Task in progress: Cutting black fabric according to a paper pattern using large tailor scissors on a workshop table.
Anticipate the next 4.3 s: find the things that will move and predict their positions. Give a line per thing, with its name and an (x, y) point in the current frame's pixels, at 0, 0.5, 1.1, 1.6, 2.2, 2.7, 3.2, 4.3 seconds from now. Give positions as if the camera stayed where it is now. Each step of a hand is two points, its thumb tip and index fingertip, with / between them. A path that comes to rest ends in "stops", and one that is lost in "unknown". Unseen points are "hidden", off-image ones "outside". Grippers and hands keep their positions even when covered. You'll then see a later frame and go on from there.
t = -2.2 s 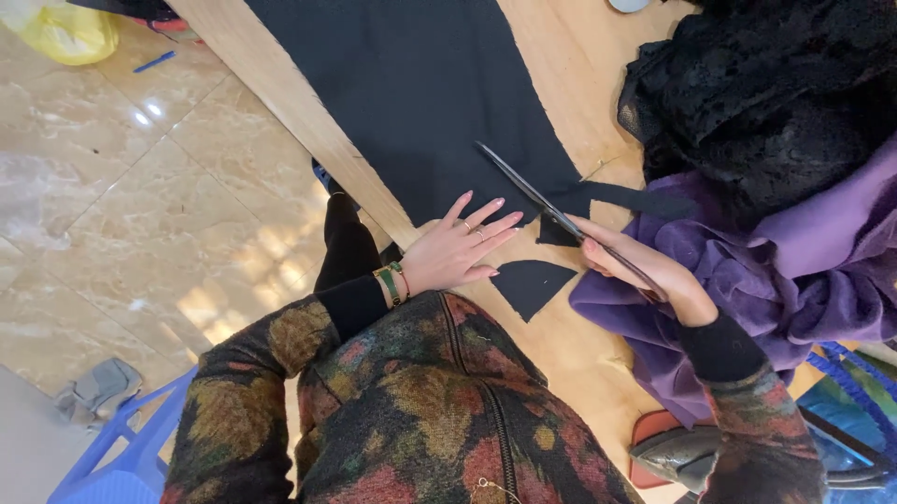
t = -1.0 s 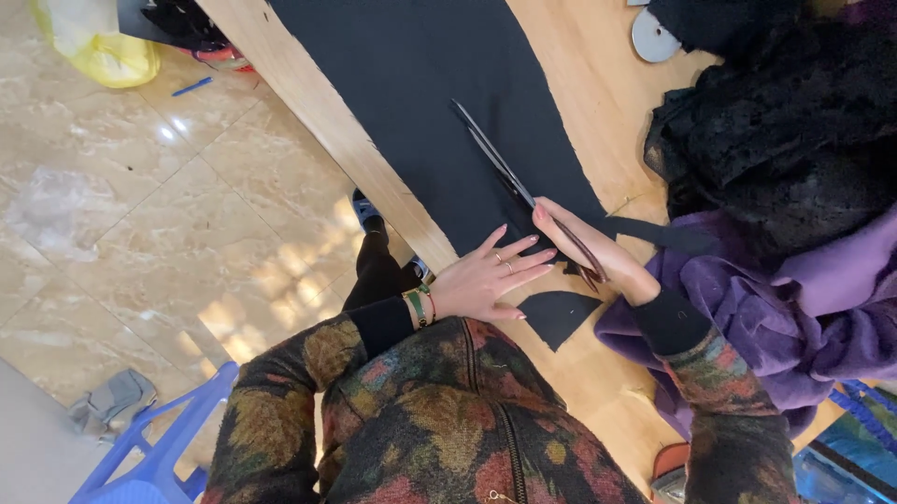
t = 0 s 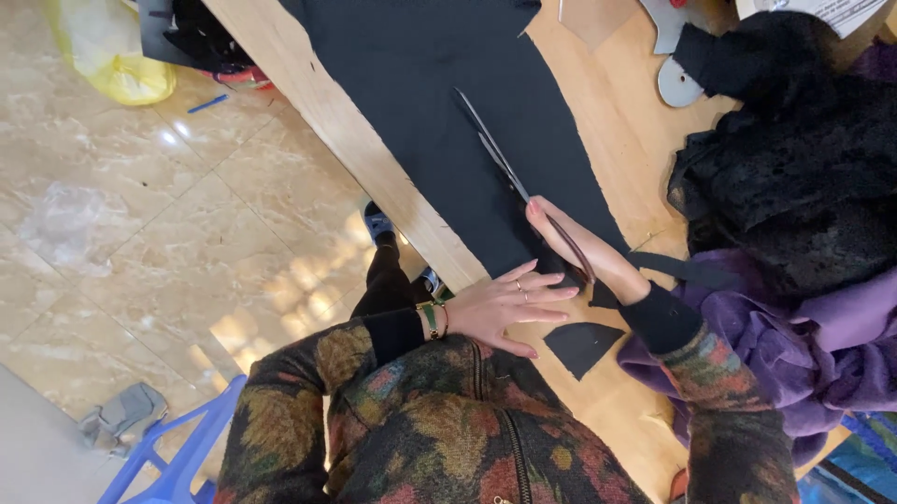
large tailor scissors: (526, 196) (515, 179) (486, 143) (484, 133) (461, 101) (444, 82) (422, 47) (553, 214)
large black fabric sheet: (448, 98) (422, 49) outside outside outside outside outside (490, 122)
left hand: (540, 357)/(570, 313) (455, 206)/(453, 180) (444, 206)/(446, 183) (440, 205)/(444, 171) (439, 202)/(443, 176) (439, 201)/(442, 176) (439, 201)/(444, 174) (460, 244)/(474, 218)
right hand: (531, 200)/(520, 217) (518, 174)/(519, 209) (492, 135)/(490, 176) (485, 125)/(491, 168) (457, 89)/(455, 137) (439, 77)/(445, 122) (411, 41)/(419, 88) (552, 224)/(532, 222)

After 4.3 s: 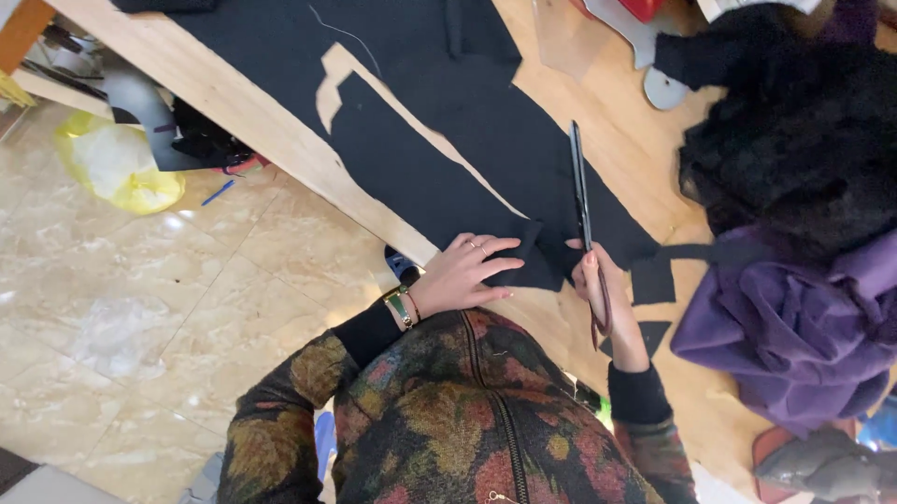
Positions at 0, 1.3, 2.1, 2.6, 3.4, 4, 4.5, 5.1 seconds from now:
large tailor scissors: (587, 238) (600, 360) (569, 314) (548, 296) (525, 273) (655, 281) (700, 303) (683, 297)
long cut black fabric piece: (413, 175) (432, 214) (447, 223) (446, 226) (444, 231) (454, 228) (440, 199) (454, 217)
left hand: (512, 288)/(519, 260) (495, 251)/(461, 220) (508, 265)/(509, 260) (507, 267)/(511, 264) (505, 270)/(509, 266) (441, 225)/(443, 208) (409, 183)/(393, 162) (460, 221)/(459, 217)
right hand: (591, 249)/(568, 247) (617, 370)/(575, 354) (589, 320)/(549, 304) (550, 304)/(534, 283) (522, 275)/(512, 282) (639, 288)/(648, 278) (677, 315)/(715, 302) (490, 281)/(509, 240)

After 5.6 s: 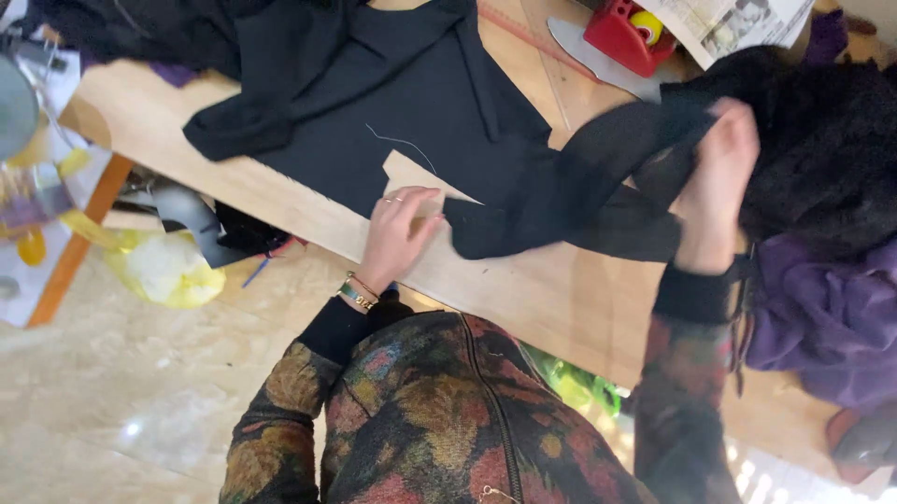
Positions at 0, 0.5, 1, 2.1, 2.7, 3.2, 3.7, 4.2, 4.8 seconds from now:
large black fabric sheet: (413, 112) (429, 106) (431, 115) (418, 132) (431, 138) (481, 35) (441, 61) (411, 115) (446, 143)
long cut black fabric piece: (589, 161) (650, 74) (638, 163) stops
left hand: (442, 216)/(441, 195) (395, 141)/(393, 124) (317, 110)/(305, 88) (294, 177)/(293, 189) (272, 152)/(314, 168) unknown
right hand: (703, 120)/(708, 117) (815, 87)/(869, 74) (639, 259)/(643, 270) (732, 302)/(738, 316) (870, 327)/(893, 310) outside (763, 275)/(775, 261) (668, 333)/(669, 314) (670, 272)/(687, 272)

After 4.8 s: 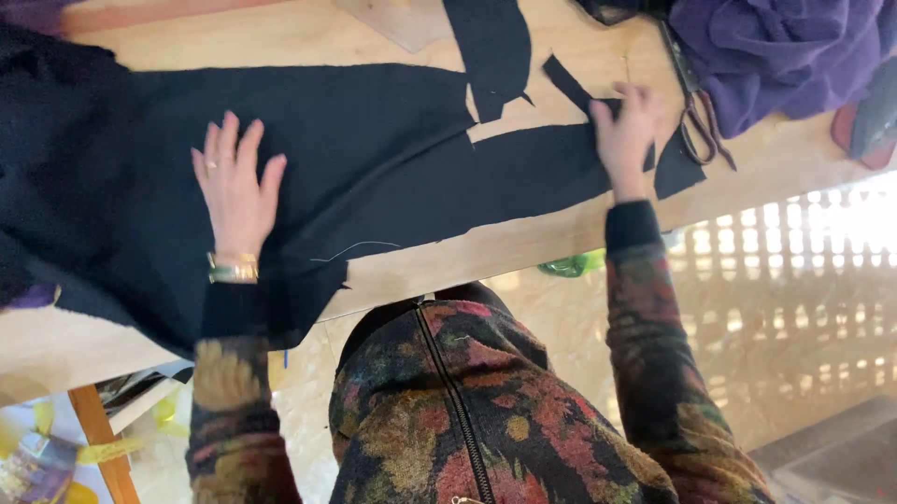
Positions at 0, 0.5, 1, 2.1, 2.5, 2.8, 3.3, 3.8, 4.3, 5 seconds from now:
large black fabric sheet: (301, 168) (358, 126) (426, 80) (423, 110) (392, 107) (301, 125) stops
long cut black fabric piece: (491, 42) (491, 42) (491, 42) (491, 42) (491, 42) (507, 15) (602, 41) (648, 137) (432, 164) (402, 155)
left hand: (277, 157)/(257, 126) (247, 111)/(208, 78) (270, 190)/(219, 173) (241, 234)/(190, 222) (230, 243)/(172, 235) (218, 255)/(163, 249) (459, 124)/(521, 147) (328, 65)/(385, 28) (251, 173)/(222, 160) (476, 203)/(434, 148)
right hand: (604, 101)/(619, 89) (742, 99)/(772, 96) (645, 141)/(657, 152) (630, 170)/(648, 149) (657, 143)/(663, 140) (505, 97)/(510, 76) (740, 20)/(720, 2) (714, 117)/(700, 92) (626, 143)/(600, 146) (495, 157)/(503, 145)

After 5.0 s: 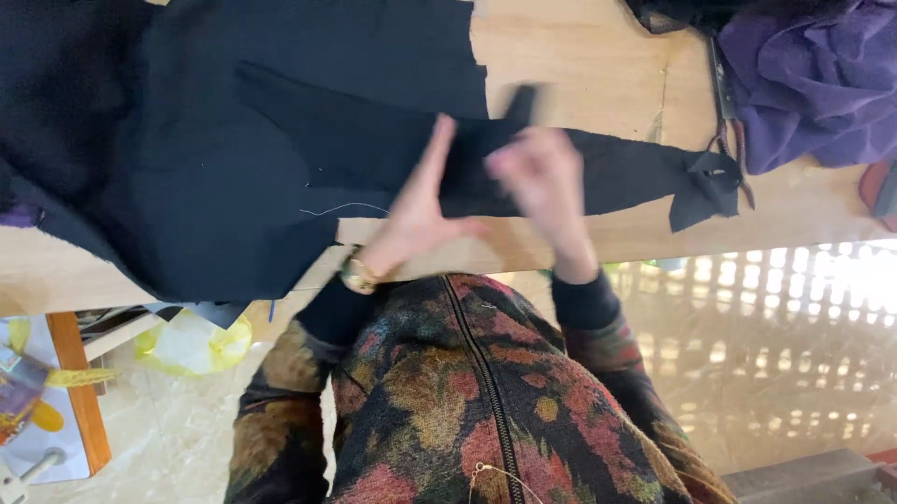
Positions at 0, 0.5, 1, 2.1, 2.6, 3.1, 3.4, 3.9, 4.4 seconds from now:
long cut black fabric piece: (406, 147) (382, 139) (376, 139) (421, 161) (450, 156) (461, 163) (463, 166) (457, 173) (458, 170)
left hand: (480, 204)/(446, 139) (346, 146)/(362, 129) (350, 152)/(364, 134) (311, 178)/(292, 184) (321, 166)/(310, 174) (337, 192)/(312, 182) (337, 194)/(312, 180) (333, 203)/(308, 187) (337, 196)/(307, 180)
right hand: (507, 159)/(518, 148) (502, 163)/(509, 159) (512, 119)/(512, 115) (554, 176)/(618, 121) (614, 153)/(641, 135) (621, 174)/(652, 151) (626, 175)/(663, 149) (624, 175)/(657, 152) (634, 165)/(663, 133)

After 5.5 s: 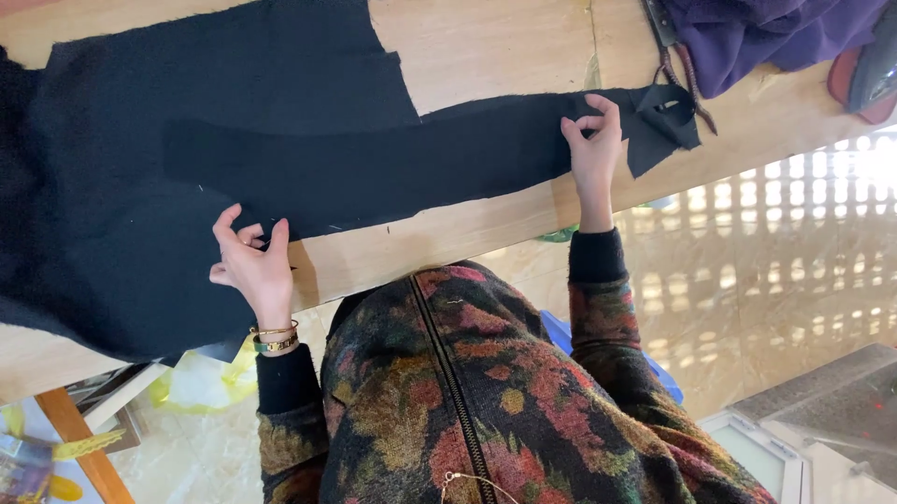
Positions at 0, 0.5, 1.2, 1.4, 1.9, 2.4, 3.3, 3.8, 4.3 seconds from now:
large tailor scissors: (669, 45) (669, 45) (669, 45) (669, 45) (669, 45) (669, 45) (676, 46) (737, 70) (536, 68)
long cut black fabric piece: (395, 169) (397, 171) (398, 174) (406, 172) (399, 174) (405, 173) (408, 176) stops
left hand: (281, 225)/(242, 211) (279, 225)/(241, 213) (260, 226)/(217, 219) (276, 228)/(233, 215) (278, 222)/(233, 206) (367, 215)/(347, 194) (497, 202)/(494, 184) (517, 218)/(509, 207) (486, 227)/(480, 212)
right hand: (565, 118)/(589, 98) (571, 123)/(591, 98) (575, 123)/(604, 91) (575, 123)/(603, 92) (582, 125)/(615, 96) (586, 118)/(590, 106) (695, 102)/(710, 106) (734, 107)/(779, 124) (551, 117)/(545, 81)

